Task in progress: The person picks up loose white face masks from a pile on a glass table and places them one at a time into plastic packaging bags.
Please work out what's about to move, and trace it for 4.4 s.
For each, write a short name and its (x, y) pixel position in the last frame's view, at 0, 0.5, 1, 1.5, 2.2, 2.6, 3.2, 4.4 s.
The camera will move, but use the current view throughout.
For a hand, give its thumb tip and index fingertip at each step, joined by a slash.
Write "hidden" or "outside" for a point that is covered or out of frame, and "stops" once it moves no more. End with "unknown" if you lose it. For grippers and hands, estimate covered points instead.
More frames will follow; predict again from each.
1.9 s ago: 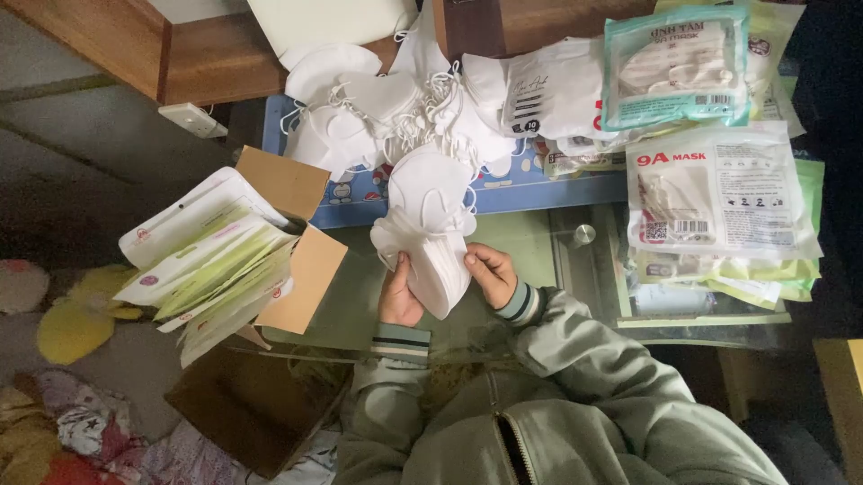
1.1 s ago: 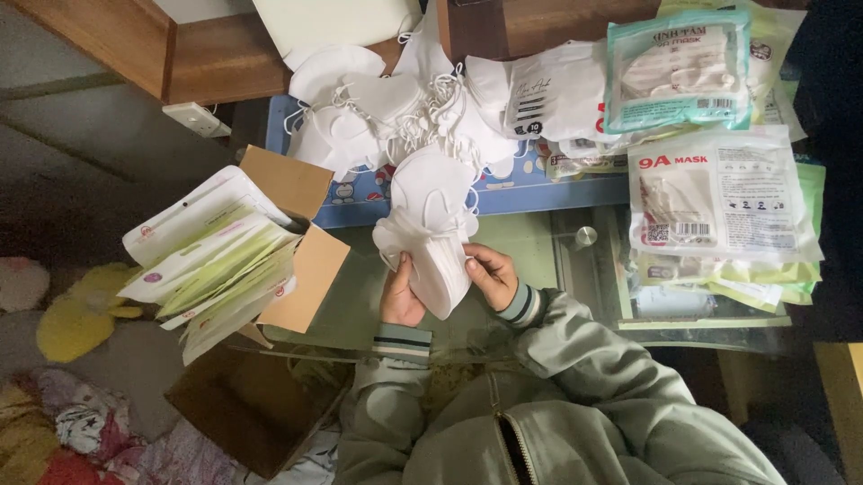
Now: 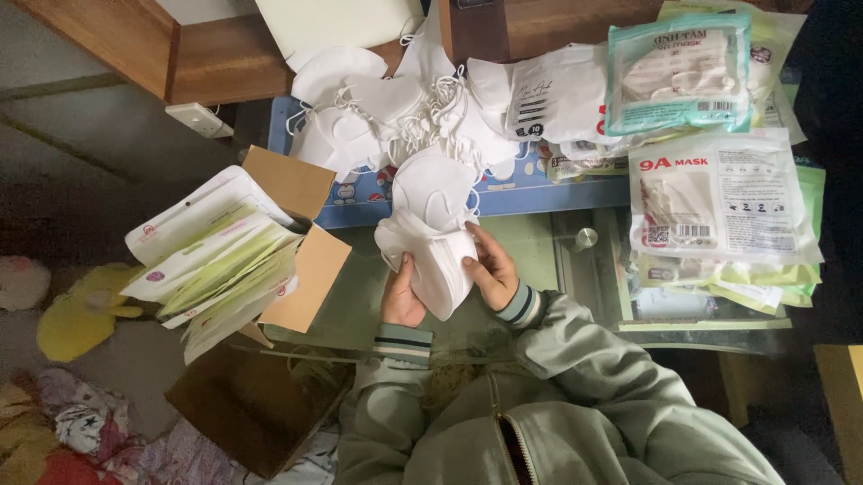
right hand: (468, 255)/(468, 221) (462, 269)/(454, 248) (471, 257)/(457, 248) (465, 259)/(455, 244) (464, 260)/(451, 248) (460, 268)/(448, 247) (459, 271)/(447, 249) (461, 270)/(457, 236)

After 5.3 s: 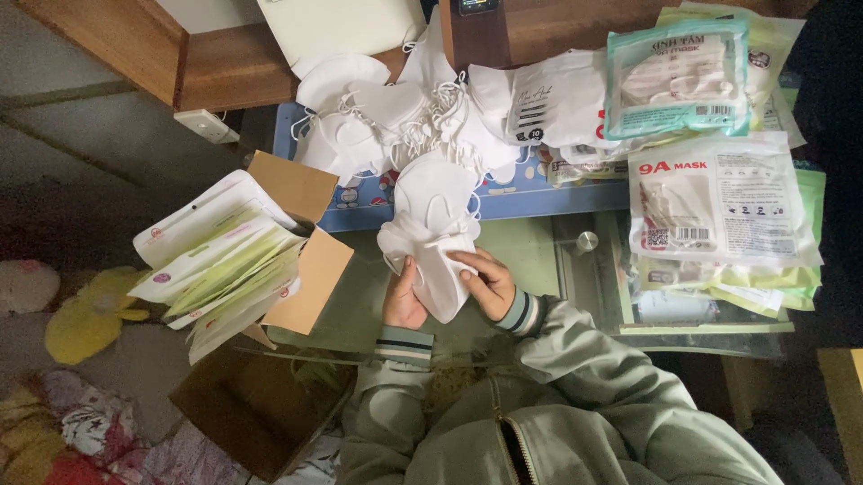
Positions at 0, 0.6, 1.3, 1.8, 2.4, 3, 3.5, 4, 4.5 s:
stack of white face masks: (441, 275) (441, 274) (442, 269) (449, 128) (509, 246) (506, 246) stops
white 9A MASK plastic bag: hidden hidden hidden hidden (246, 316) (246, 316) (233, 312) (390, 301) (402, 300)
white face mask: hidden hidden hidden (408, 280) (375, 273) (384, 266) stops
left hand: (411, 251)/(420, 238) (410, 250)/(419, 238) (410, 249)/(420, 241) (430, 260)/(422, 246) (420, 263)/(360, 256) (279, 312)/(268, 314) (223, 331)/(223, 326) (447, 328)/(438, 314) (461, 304)/(453, 294)
right hand: (464, 271)/(453, 250) (460, 274)/(450, 251) (451, 285)/(476, 219) (480, 172)/(494, 132) (528, 250)/(536, 224) (525, 252)/(533, 224) stops

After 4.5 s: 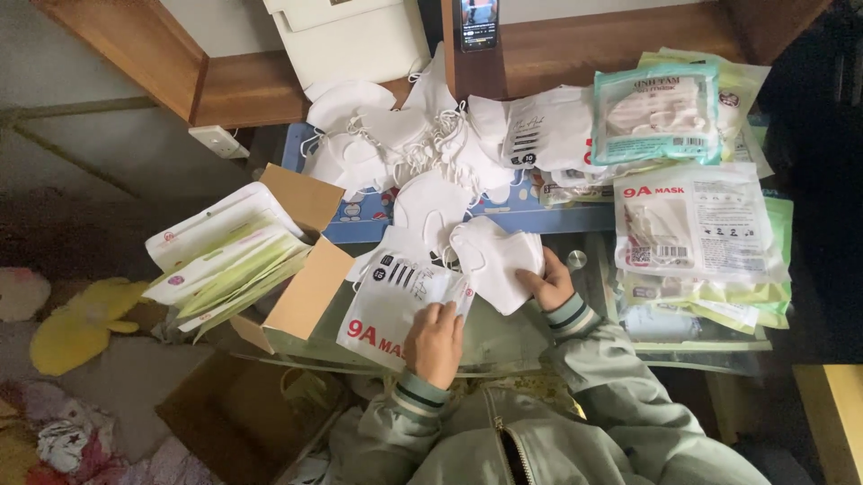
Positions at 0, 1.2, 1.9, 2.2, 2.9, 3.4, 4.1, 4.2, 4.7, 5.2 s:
stack of white face masks: (498, 264) (473, 323) (460, 320) (459, 318) (477, 306) (468, 329) (474, 324) (474, 325) (476, 321) (481, 320)
white 9A MASK plastic bag: (402, 310) (401, 317) (401, 318) (399, 321) (395, 328) (394, 325) stops
left hand: (459, 316)/(452, 306) (455, 314)/(443, 298) (446, 313)/(446, 302) (437, 313)/(442, 305) (440, 323)/(436, 303) (436, 315)/(436, 300) stops
right hand: (519, 268)/(523, 246) (488, 313)/(481, 295) (466, 336)/(440, 313) (464, 331)/(435, 309) (449, 342)/(439, 318) (479, 332)/(467, 320) (480, 326)/(496, 275) (480, 326)/(499, 270) (474, 317)/(480, 271) (486, 315)/(491, 292)

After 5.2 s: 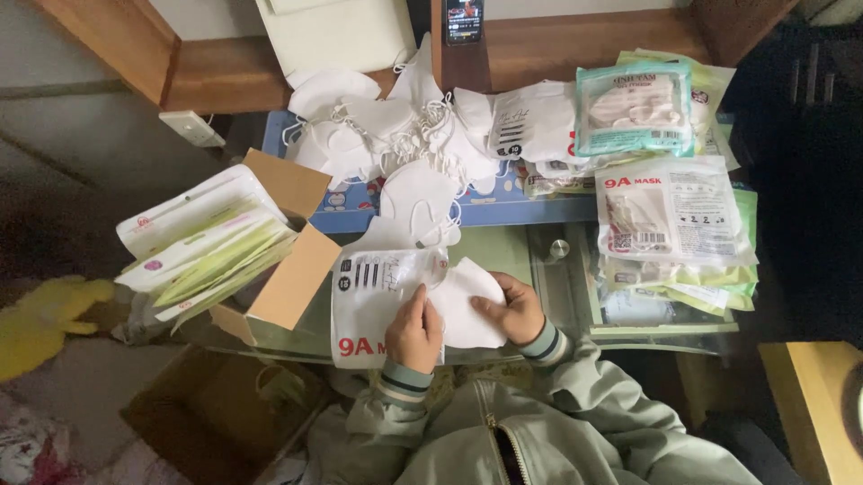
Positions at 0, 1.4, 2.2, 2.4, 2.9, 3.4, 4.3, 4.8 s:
stack of white face masks: (467, 306) (453, 335) hidden hidden hidden hidden hidden hidden
white 9A MASK plastic bag: (386, 309) (436, 353) (439, 315) (440, 313) (698, 201) (691, 213) (710, 182) (705, 187)
left hand: (426, 302)/(423, 286) (457, 329)/(431, 304) (379, 297)/(387, 298) (375, 289)/(386, 292) (384, 290)/(387, 281) (388, 291)/(391, 283) (385, 291)/(389, 284) (359, 287)/(358, 284)
right hand: (472, 301)/(476, 278) (459, 338)/(449, 348) (476, 306)/(472, 307) (472, 335)/(460, 319) (726, 208)/(734, 191) (619, 255)/(667, 196) (635, 252)/(663, 189) (432, 277)/(431, 257)

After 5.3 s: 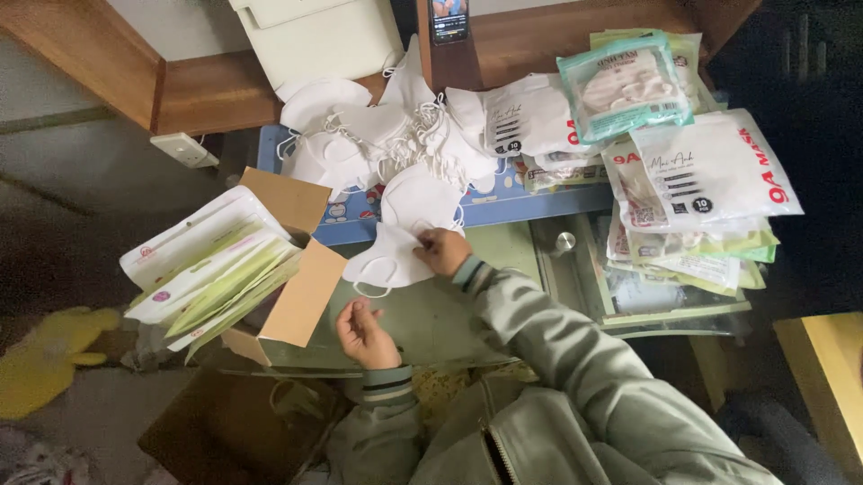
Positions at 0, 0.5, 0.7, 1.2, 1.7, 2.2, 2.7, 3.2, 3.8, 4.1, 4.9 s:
white face mask: (391, 260) (453, 331) (440, 314) (437, 314) (430, 320) hidden hidden hidden hidden hidden hidden
white face mask: (419, 201) (419, 201) (419, 201) (421, 214) (462, 265) (445, 310) (443, 311) (435, 310) (420, 300) hidden hidden
white face mask: hidden hidden hidden hidden (417, 211) (417, 211) (417, 211) (412, 213) (446, 205) (426, 291) (426, 298)
left hand: (359, 306)/(354, 303) (423, 304)/(427, 293) (391, 304)/(408, 326) (403, 296)/(414, 302) (401, 300)/(410, 296) (404, 300)/(415, 297) (404, 302)/(413, 298) (401, 300)/(412, 299) (383, 288)/(386, 292) (393, 286)/(396, 287) (393, 293)/(402, 292)
right hand: (415, 250)/(417, 238) (456, 290)/(456, 296) (444, 274)/(446, 276) (440, 213)/(448, 178) (483, 229)/(486, 231) (464, 270)/(466, 272) (459, 272)/(463, 267) (415, 204)/(399, 168) (475, 182)/(480, 176) (450, 255)/(452, 251) (422, 216)/(413, 187)

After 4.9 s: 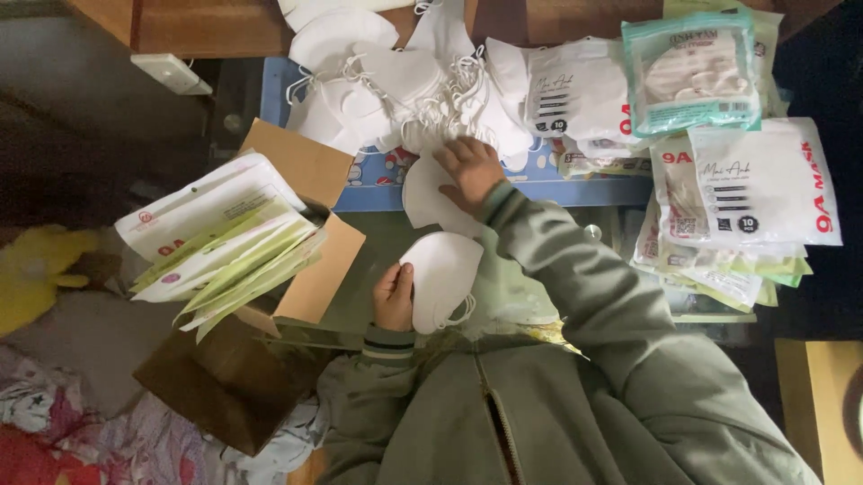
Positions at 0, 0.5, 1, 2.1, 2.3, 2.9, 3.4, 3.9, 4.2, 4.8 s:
white face mask: (436, 195) (439, 199) (437, 270) (437, 279) (435, 277) hidden hidden hidden hidden hidden
white face mask: hidden hidden (438, 193) (437, 202) (455, 173) (437, 282) stops
white face mask: (345, 115) (345, 115) (345, 115) (345, 115) (345, 115) (345, 115) (349, 119) (384, 85) (432, 158) (448, 172)
right hand: (444, 189)/(438, 155) (449, 168)/(449, 163) (466, 239)/(467, 235) (435, 175)/(429, 169) (471, 147)/(471, 137) (446, 241)/(449, 244) (356, 166)/(349, 155) (394, 96)/(398, 82) (465, 130)/(463, 132) (485, 169)/(484, 172)

